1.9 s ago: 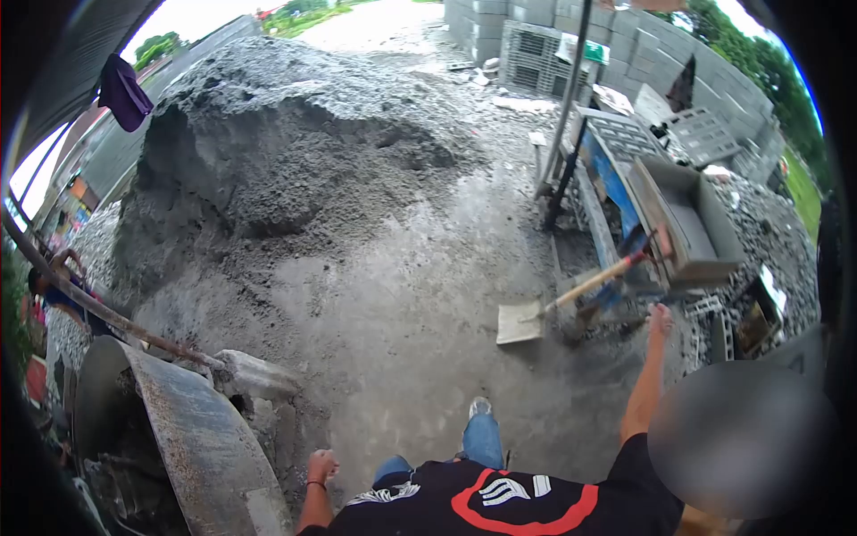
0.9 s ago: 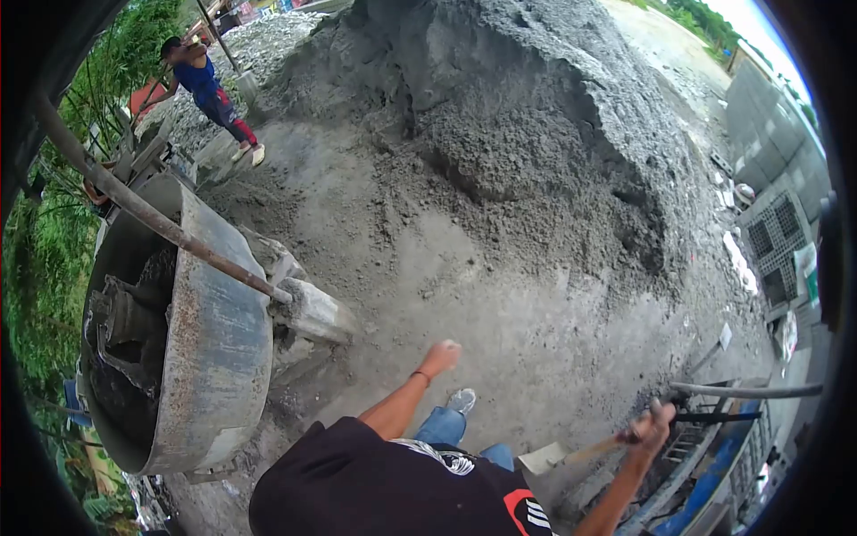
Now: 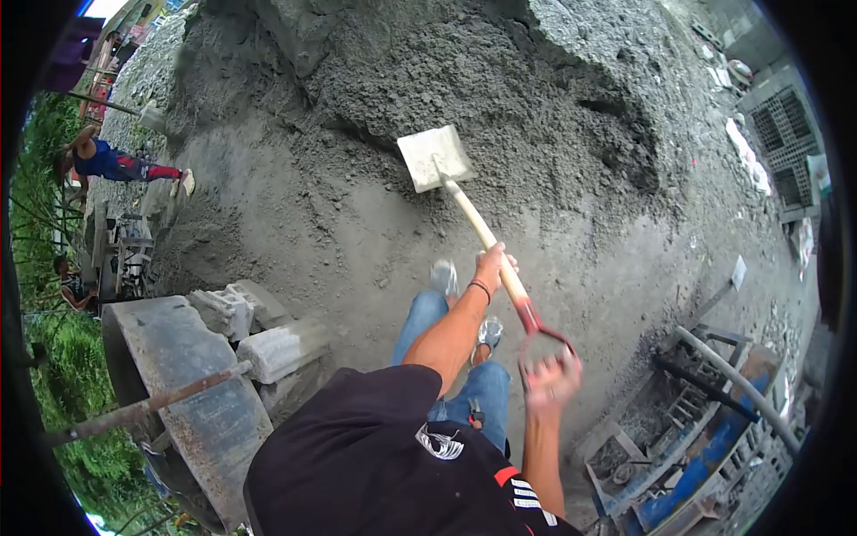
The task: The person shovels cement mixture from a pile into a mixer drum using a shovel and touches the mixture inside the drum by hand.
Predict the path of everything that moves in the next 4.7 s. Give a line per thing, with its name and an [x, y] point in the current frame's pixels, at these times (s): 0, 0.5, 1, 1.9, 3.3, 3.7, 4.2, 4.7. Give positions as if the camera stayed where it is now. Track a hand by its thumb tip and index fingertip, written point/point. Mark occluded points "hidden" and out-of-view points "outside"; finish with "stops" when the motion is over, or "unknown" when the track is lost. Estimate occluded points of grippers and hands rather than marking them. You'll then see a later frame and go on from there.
shovel with wooden shaft and red D-grip: [490, 247] [480, 172] [467, 220] [518, 334] [241, 324] [483, 305] [506, 206] [510, 192]
left hand: [504, 242]/[503, 250] [501, 144]/[500, 152] [463, 144]/[464, 152] [509, 261]/[507, 267] [136, 325]/[143, 329] [454, 267]/[452, 272] [536, 194]/[534, 199] [538, 166]/[538, 176]
right hand: [565, 347]/[561, 355] [557, 176]/[557, 178] [549, 242]/[547, 245] [587, 438]/[583, 433] [276, 320]/[279, 314] [548, 465]/[550, 461] [584, 252]/[578, 263] [582, 222]/[582, 223]

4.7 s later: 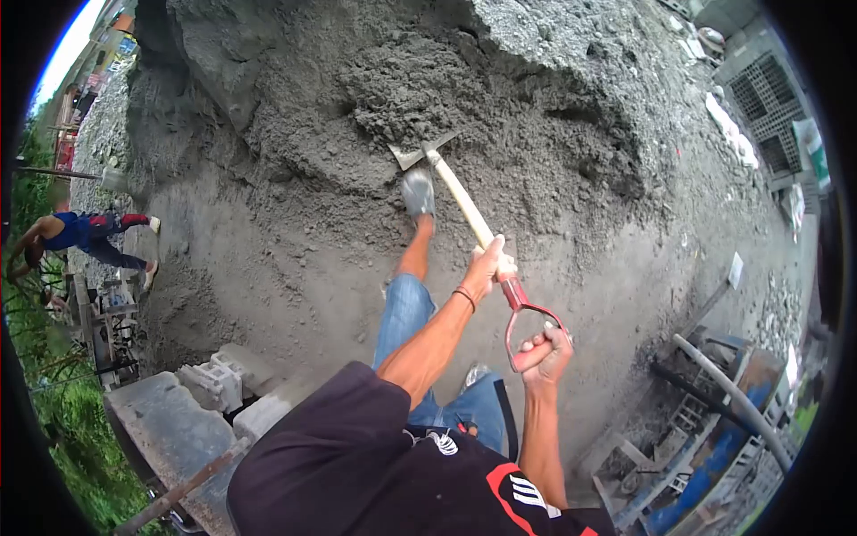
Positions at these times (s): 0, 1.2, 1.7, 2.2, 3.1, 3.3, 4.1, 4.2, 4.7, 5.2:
shovel with wooden shaft and red D-grip: [479, 229] [502, 356] [395, 439] [146, 482] [481, 444] [485, 425] [451, 315] [451, 307] [433, 315] [380, 355]
left hand: [502, 237]/[502, 247] [497, 313]/[496, 319] [401, 399]/[402, 404] [114, 450]/[119, 454] [481, 416]/[480, 420] [495, 414]/[493, 419] [459, 335]/[460, 342] [445, 327]/[444, 336] [428, 277]/[428, 281] [370, 320]/[372, 326]
right hand: [556, 326]/[555, 325] [578, 496]/[574, 495] outside [208, 510]/[205, 506] outside [530, 512]/[528, 514] [507, 389]/[507, 390] [513, 387]/[512, 389] [483, 411]/[484, 411] [498, 470]/[495, 467]

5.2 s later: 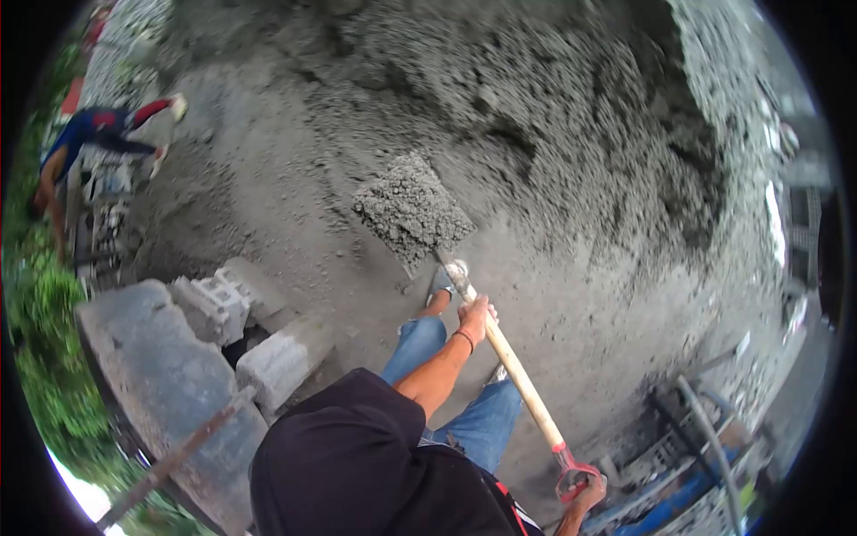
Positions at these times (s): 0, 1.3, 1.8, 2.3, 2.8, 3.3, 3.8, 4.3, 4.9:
shovel with wooden shaft and red D-grip: [495, 338] [460, 472] [559, 428] [616, 323] [544, 295] [553, 317] [555, 427] [385, 426] [155, 512]
left hand: [485, 293]/[483, 300] [437, 431]/[435, 434] [557, 407]/[551, 409] [601, 326]/[598, 328] [558, 288]/[543, 293] [558, 281]/[554, 284] [565, 388]/[561, 391] [342, 389]/[347, 394] [115, 462]/[120, 464]
right hand: [593, 474]/[590, 470] [564, 517]/[566, 513] [566, 506]/[563, 508] [629, 412]/[626, 415] [556, 397]/[555, 398] [557, 431]/[555, 431] outside [574, 513]/[568, 512] outside

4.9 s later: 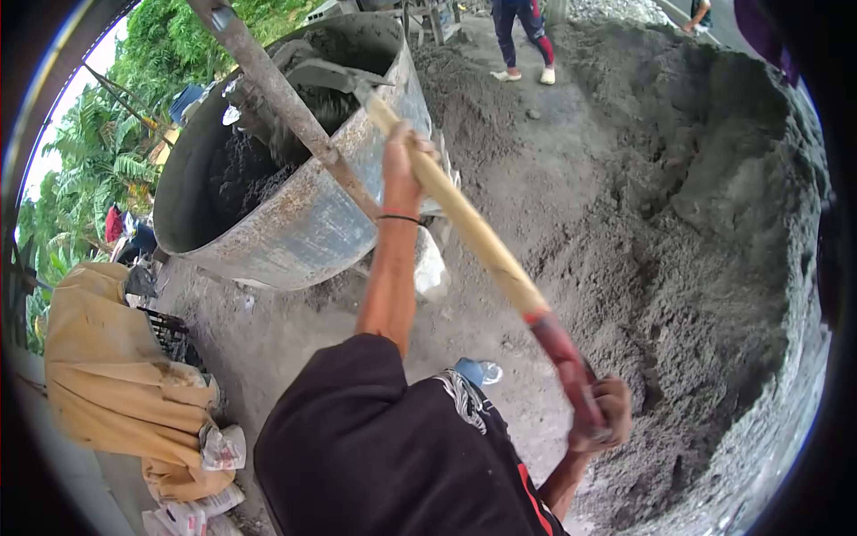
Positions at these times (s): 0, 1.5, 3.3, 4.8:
shovel with wooden shaft and red D-grip: [462, 214] [595, 503] [501, 521] [582, 480]
left hand: [409, 117]/[413, 128] [569, 508]/[569, 506] [538, 486]/[534, 483] [602, 458]/[598, 455]
right hand: [591, 391]/[596, 399] outside outside outside

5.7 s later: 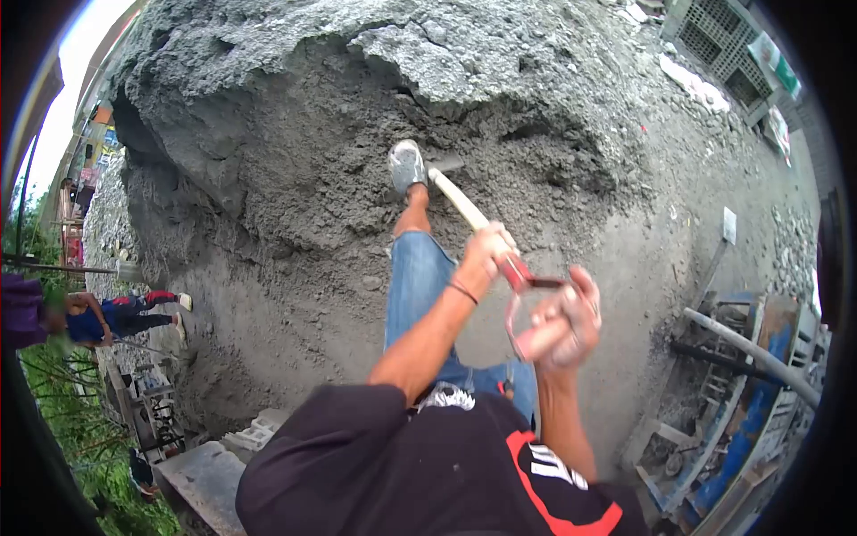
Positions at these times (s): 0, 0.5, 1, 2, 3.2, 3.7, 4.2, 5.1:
shovel with wooden shaft and red D-grip: [479, 224] [489, 236] [474, 248] [512, 452] [212, 506] [480, 458] [528, 418] [517, 334]
left hand: [507, 231]/[507, 236] [473, 270]/[483, 287] [465, 208]/[465, 214] [504, 418]/[503, 422] [193, 496]/[198, 497] [486, 435]/[486, 437] [536, 415]/[531, 418] [516, 335]/[511, 345]
right hand: [578, 309]/[582, 285] [571, 342]/[576, 332] [535, 358]/[537, 360] outside [281, 507]/[283, 502] outside [563, 496]/[559, 500] [573, 409]/[572, 410]

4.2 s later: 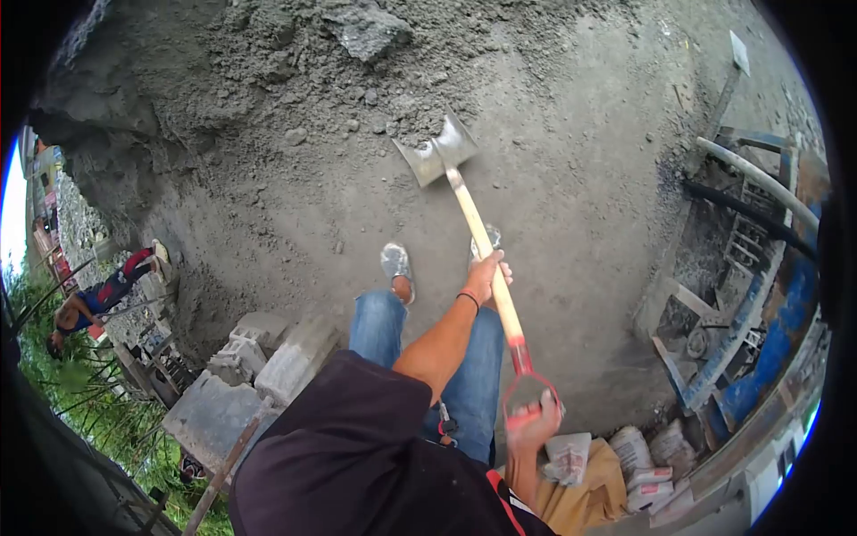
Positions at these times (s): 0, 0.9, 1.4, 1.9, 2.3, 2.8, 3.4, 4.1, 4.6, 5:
shovel with wooden shaft and red D-grip: [489, 261] [471, 151] [461, 158] [498, 252] [436, 332] [169, 420] [169, 429] [527, 329] [512, 175] [518, 122]
left hand: [505, 258]/[500, 262] [461, 144]/[460, 162] [449, 123]/[450, 128] [480, 197]/[481, 203] [417, 275]/[419, 281] [149, 412]/[155, 414] [154, 426]/[159, 424] [535, 306]/[532, 311] [530, 198]/[528, 204] [541, 148]/[540, 161]
right hand: [553, 395]/[548, 402] [564, 251]/[563, 252] [549, 278]/[549, 278] [603, 407]/[601, 407] [571, 498]/[569, 494] [219, 414]/[227, 412] [208, 429]/[212, 424] [557, 470]/[558, 470] [581, 314]/[578, 324] [599, 233]/[603, 236]

